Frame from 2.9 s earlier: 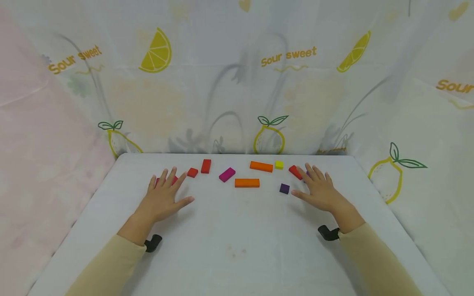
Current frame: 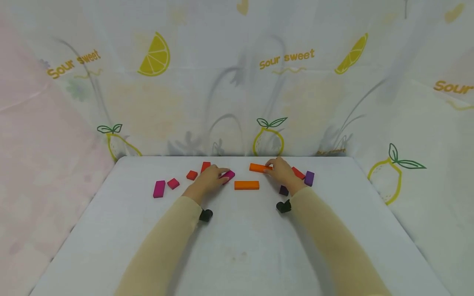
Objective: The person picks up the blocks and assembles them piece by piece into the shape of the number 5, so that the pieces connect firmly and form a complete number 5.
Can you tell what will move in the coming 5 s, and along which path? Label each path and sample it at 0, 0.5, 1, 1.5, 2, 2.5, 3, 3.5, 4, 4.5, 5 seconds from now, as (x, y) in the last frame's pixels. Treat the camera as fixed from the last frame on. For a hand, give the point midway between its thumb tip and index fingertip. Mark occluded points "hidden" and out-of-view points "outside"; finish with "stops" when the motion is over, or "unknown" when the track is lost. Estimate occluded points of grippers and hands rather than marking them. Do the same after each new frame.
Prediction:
long orange block: (261, 168) (259, 170) (252, 171) (249, 170) stops
left hand: (225, 176) (226, 175) (228, 171) (230, 169) (231, 168) (230, 170) stops
right hand: (261, 169) (260, 171) (253, 172) (250, 171) (249, 170) (252, 168) stops

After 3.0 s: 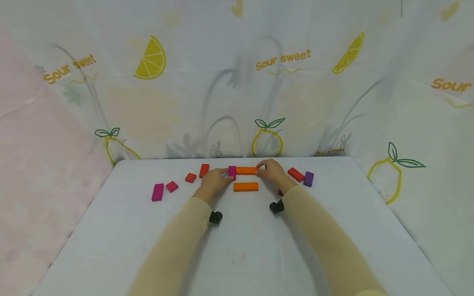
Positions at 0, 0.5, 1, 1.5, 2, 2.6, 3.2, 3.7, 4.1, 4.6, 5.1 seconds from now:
left hand: (227, 174) (227, 174) (227, 173) (227, 173) (227, 173) (226, 173) (226, 171) (211, 168) (202, 168) (205, 169) (216, 170)
right hand: (253, 171) (253, 170) (252, 169) (252, 169) (252, 169) (252, 169) (253, 167) (251, 174) (248, 181) (252, 182) (261, 170)

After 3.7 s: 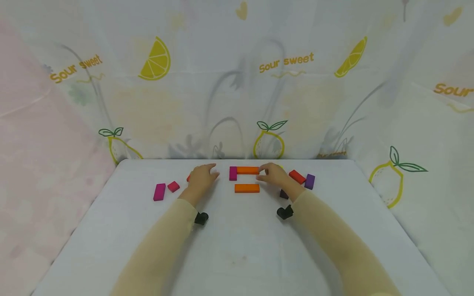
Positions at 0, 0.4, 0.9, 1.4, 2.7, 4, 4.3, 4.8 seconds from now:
small yellow cube: hidden (279, 168) (279, 168) hidden (278, 169) (263, 170) stops
left hand: (213, 169) (204, 169) (207, 170) (218, 171) (226, 172) stops
right hand: (253, 176) (249, 182) (254, 183) (263, 172) (277, 169) (262, 170) stops

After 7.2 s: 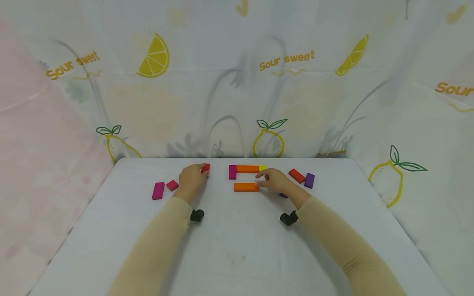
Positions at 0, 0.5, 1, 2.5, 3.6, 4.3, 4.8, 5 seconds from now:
red rectangular block: (205, 169) (205, 169) (209, 173) (220, 183) (229, 186) stops
left hand: (202, 168) (200, 170) (204, 175) (216, 183) (225, 187) stops
right hand: (251, 182) (251, 187) (251, 188) (253, 190) stops

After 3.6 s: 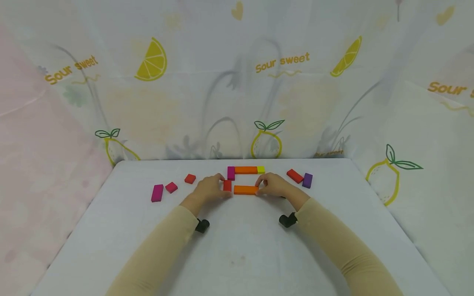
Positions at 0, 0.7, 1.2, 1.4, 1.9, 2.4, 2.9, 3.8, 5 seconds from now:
right hand: (252, 191) (253, 191) (254, 192) (254, 192) (254, 192) (254, 192) (254, 192) (255, 193) (273, 186)

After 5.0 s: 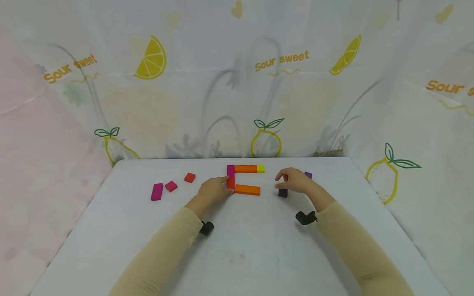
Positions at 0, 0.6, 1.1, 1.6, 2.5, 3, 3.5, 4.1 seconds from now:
small dark purple cube: (283, 192) (283, 192) (277, 191) (271, 191) (265, 191) stops
right hand: (272, 184) (278, 192) (272, 192) (266, 191) (260, 191) (260, 192) unknown

